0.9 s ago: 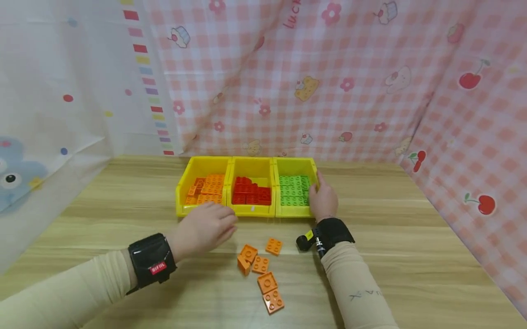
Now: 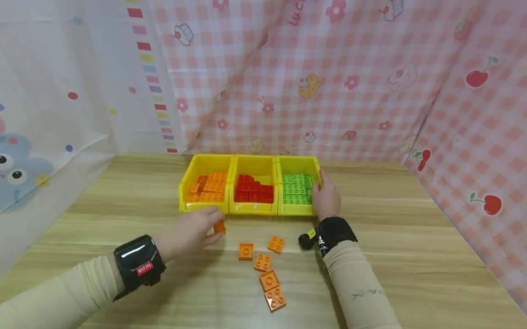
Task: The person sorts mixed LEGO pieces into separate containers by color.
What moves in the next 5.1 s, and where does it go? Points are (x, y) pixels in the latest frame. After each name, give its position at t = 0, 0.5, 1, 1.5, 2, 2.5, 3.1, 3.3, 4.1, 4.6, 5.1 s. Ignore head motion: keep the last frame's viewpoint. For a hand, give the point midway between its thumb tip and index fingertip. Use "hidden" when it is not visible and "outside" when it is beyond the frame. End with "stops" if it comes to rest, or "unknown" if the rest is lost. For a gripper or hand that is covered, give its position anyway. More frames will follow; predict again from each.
orange square LEGO brick: (219, 227) (217, 172) (218, 177) hidden hidden hidden hidden hidden hidden hidden hidden
orange square LEGO brick: (245, 251) (245, 251) (245, 251) (245, 251) (244, 254) (207, 174) hidden hidden hidden hidden hidden
orange square LEGO brick: (263, 262) (263, 262) (263, 262) (263, 262) (263, 262) (263, 262) (263, 262) (263, 262) (263, 262) (265, 266) (223, 235)
left hand: (225, 226) (222, 175) (226, 178) (225, 182) (249, 249) (214, 177) (216, 176) (216, 178) (259, 249) (265, 263) (229, 231)

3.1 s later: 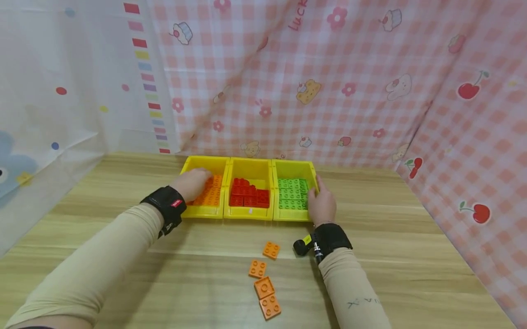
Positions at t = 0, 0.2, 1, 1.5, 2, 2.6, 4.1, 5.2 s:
orange square LEGO brick: (258, 269) (258, 269) (258, 269) (260, 272) (218, 239) hidden hidden hidden
orange square LEGO brick: (271, 250) (271, 250) (271, 250) (271, 250) (271, 250) (271, 250) (271, 250) (208, 175)
left hand: (211, 179) (212, 181) (255, 255) (260, 269) (224, 236) (197, 174) (259, 240) (215, 175)

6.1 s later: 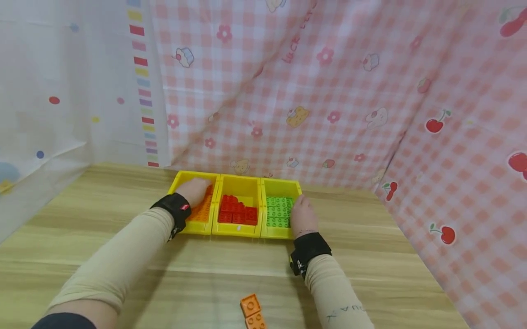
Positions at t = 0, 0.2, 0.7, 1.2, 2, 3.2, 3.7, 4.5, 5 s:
orange square LEGO brick: (250, 305) (250, 305) (250, 305) (252, 304) (221, 265) hidden hidden hidden hidden
left hand: (210, 189) (209, 189) (208, 228) (252, 294) (225, 260) (202, 186) (205, 200) (259, 321) (253, 310)

